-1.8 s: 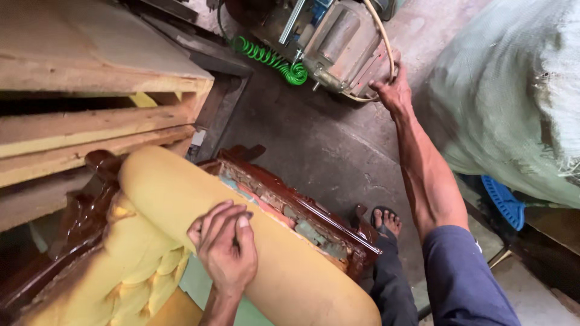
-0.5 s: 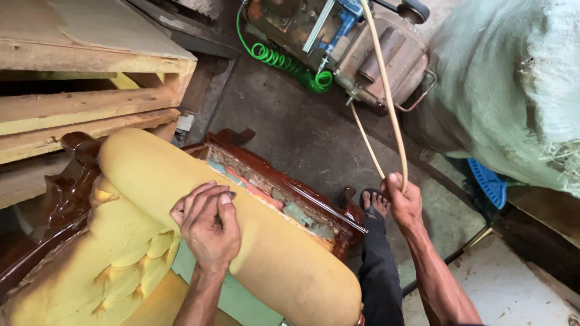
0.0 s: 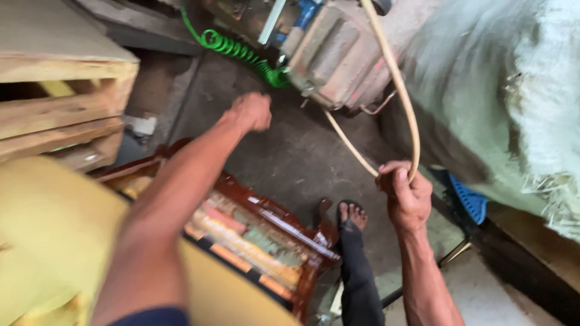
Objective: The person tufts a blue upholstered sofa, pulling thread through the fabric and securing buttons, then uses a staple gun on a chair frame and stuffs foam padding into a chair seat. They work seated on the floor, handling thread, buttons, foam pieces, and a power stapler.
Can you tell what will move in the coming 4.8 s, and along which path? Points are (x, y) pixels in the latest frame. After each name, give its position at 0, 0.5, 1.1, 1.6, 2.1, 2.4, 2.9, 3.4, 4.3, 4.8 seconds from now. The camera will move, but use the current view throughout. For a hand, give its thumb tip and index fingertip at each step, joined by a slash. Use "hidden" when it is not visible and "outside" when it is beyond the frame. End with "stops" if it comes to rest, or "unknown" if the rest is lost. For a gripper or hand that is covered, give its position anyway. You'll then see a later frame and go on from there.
cream power cord with white plug: (413, 136) (378, 112) (455, 252) outside outside outside outside outside outside outside
blue pneumatic staple gun: (295, 20) (253, 29) (193, 42) hidden hidden outside outside outside outside outside
green coiled air hose: (237, 51) (237, 51) (208, 99) outside hidden outside outside outside (283, 310) (279, 308)
left hand: (271, 111)/(268, 100) (292, 29)/(281, 31) (191, 55)/(194, 78) outside outside outside outside outside outside (266, 318)/(276, 313)
right hand: (402, 172)/(386, 172) (375, 136)/(362, 122) (404, 252)/(393, 239) outside outside outside outside outside (348, 300)/(349, 297) (338, 303)/(347, 300)

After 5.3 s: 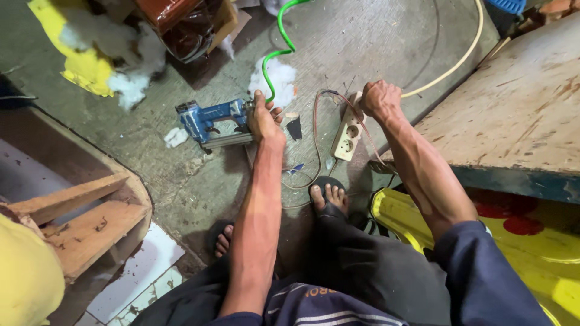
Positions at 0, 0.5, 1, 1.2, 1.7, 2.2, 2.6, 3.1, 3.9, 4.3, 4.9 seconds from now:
cream power cord with white plug: (466, 56) (463, 69) (465, 66) (466, 64) (464, 64) (463, 67) (456, 64) (441, 17) stops
blue pneumatic staple gun: (214, 123) (213, 122) (212, 123) (211, 123) (210, 123) (210, 121) (208, 121) (251, 122) (258, 83) (264, 80) (322, 68)
green coiled air hose: (285, 50) (282, 56) (282, 56) (283, 55) (283, 55) (282, 54) (278, 45) (340, 4) outside outside outside
large white stuffing wad: (274, 83) (274, 83) (274, 83) (274, 83) (274, 83) (274, 83) (274, 83) (274, 83) (274, 83) (274, 83) (244, 79)
left hand: (253, 76)/(264, 82) (254, 79)/(263, 82) (255, 77)/(264, 81) (254, 77)/(264, 79) (253, 76)/(264, 78) (252, 82)/(263, 83) (249, 79)/(258, 80) (296, 95)/(307, 95) (362, 145)/(359, 146) (307, 121)/(294, 112) (241, 90)/(237, 80)
right hand: (364, 94)/(367, 94) (361, 104)/(375, 98) (363, 103)/(371, 99) (365, 100)/(370, 100) (361, 96)/(369, 99) (358, 105)/(367, 101) (358, 104)/(365, 100) (207, 130)/(225, 120) (259, 92)/(257, 80) (288, 93)/(258, 28) (318, 80)/(320, 59)

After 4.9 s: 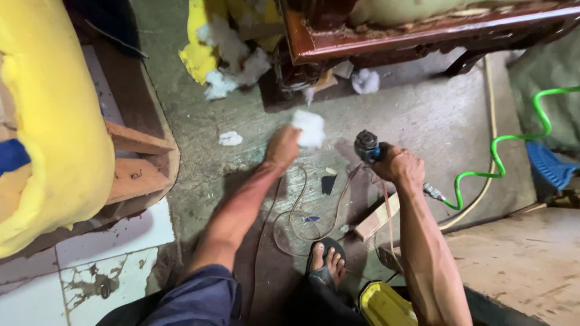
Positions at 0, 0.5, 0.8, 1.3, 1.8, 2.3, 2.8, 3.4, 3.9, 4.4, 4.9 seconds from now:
blue pneumatic staple gun: (376, 152) (369, 156) (349, 156) (486, 65) (532, 77) outside outside (439, 180) (400, 182) (357, 187) (388, 163)
green coiled air hose: (507, 139) (496, 128) (487, 97) hidden hidden hidden hidden (578, 105) (495, 124) (453, 98) outside
large white stuffing wad: (308, 129) (236, 49) (242, 39) (235, 51) (235, 51) (235, 51) (235, 51) (235, 51) (235, 51) hidden hidden
small white stuffing tuft: (230, 139) (255, 104) hidden hidden hidden hidden hidden hidden hidden hidden hidden
left hand: (301, 135)/(302, 126) (247, 46)/(214, 31) (244, 53)/(216, 29) (281, 110)/(283, 107) (291, 129)/(293, 128) (307, 133)/(310, 132) (349, 191)/(352, 185) (335, 146)/(343, 139) (460, 33)/(471, 19) (446, 73)/(444, 71) outside
right hand: (369, 160)/(378, 144) (375, 150)/(380, 160) (355, 155)/(346, 148) (445, 74)/(448, 72) (321, 237)/(338, 235) (316, 235)/(337, 228) (358, 227)/(365, 210) (439, 188)/(428, 179) (403, 178)/(400, 160) (331, 190)/(329, 184) outside

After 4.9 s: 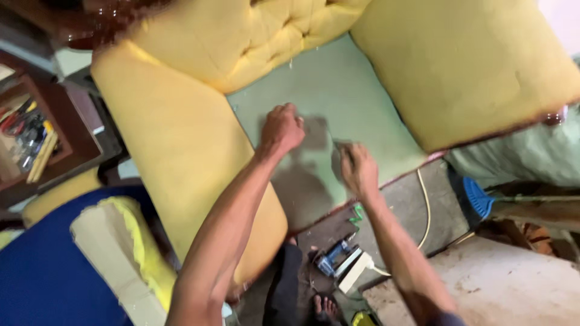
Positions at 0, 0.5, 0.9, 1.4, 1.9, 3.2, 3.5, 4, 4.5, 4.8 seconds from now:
green and blue foam sheet: (326, 131) (326, 131) (326, 131) (329, 145) (322, 162) (327, 157) (327, 148) (332, 153) (361, 144) (366, 143)
long yellow foam strip: hidden hidden hidden hidden hidden hidden hidden hidden (283, 142) (305, 152)
left hand: (303, 115)/(296, 108) (280, 81)/(256, 69) (283, 92)/(261, 86) (285, 98)/(263, 93) (283, 111)/(258, 100) (276, 103)/(263, 91) (297, 131)/(282, 124) (288, 137)/(275, 116) (290, 164)/(288, 161) (292, 161)/(291, 154)
right hand: (341, 152)/(341, 145) (322, 53)/(324, 40) (314, 46)/(316, 37) (319, 49)/(318, 41) (350, 116)/(347, 108) (284, 108)/(282, 84) (299, 126)/(273, 94) (320, 136)/(306, 90) (335, 167)/(303, 139) (286, 135)/(281, 124)

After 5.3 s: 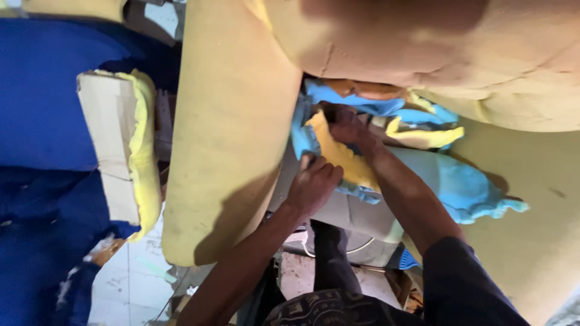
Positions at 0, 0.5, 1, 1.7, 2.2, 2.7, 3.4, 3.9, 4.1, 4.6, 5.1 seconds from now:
green and blue foam sheet: (390, 186) (391, 204) (395, 222) (376, 227) (367, 230) (370, 232) (372, 267) (365, 270) (369, 268) (374, 258) (381, 242)
long yellow foam strip: (340, 156) (350, 220) (342, 237) (348, 201) (348, 201) (348, 201) (329, 227) (316, 183) stops
short yellow foam piece: (424, 136) (424, 136) (424, 136) (447, 134) (446, 142) (438, 146) (436, 145) (438, 146) (450, 146) (439, 143) (431, 143)
left hand: (333, 181)/(334, 177) (355, 258)/(351, 251) (348, 280)/(347, 272) (327, 184)/(318, 162) (324, 187)/(320, 163) (324, 198)/(310, 188) (343, 259)/(337, 228) (378, 197)/(373, 191) (428, 174)/(433, 166) (446, 176)/(451, 169) (447, 146)/(450, 141)
right hand: (316, 123)/(313, 107) (307, 180)/(300, 169) (322, 199)/(317, 181) (419, 156)/(432, 145) (419, 149)/(432, 140) (423, 151)/(430, 141) (423, 148)/(432, 141) (425, 157)/(435, 148) (425, 154)/(439, 146) (429, 152)/(444, 148) (418, 132)/(430, 129)

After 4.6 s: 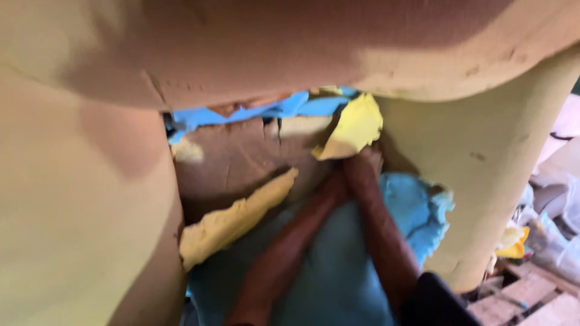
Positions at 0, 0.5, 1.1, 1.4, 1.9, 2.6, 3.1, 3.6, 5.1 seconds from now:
green and blue foam sheet: (326, 263) (328, 244) (326, 251) (330, 297) (296, 325) outside outside (290, 320) (277, 312)
short yellow foam piece: (353, 129) (345, 130) (349, 136) (304, 209) (279, 220) stops
left hand: (367, 150)/(369, 139) (359, 119)/(360, 111) (356, 158)/(357, 145) (354, 229)/(358, 215) (327, 258)/(332, 240) (315, 264)/(310, 244) (303, 299)/(304, 260) (278, 288)/(286, 258) (272, 287)/(272, 271)
right hand: (344, 131)/(356, 121) (327, 113)/(338, 105) (331, 139)/(348, 126) (333, 231)/(346, 214) (335, 193)/(354, 175) (335, 216)/(343, 199) (341, 223)/(351, 221) (332, 230)/(343, 225) (323, 242)/(339, 231)

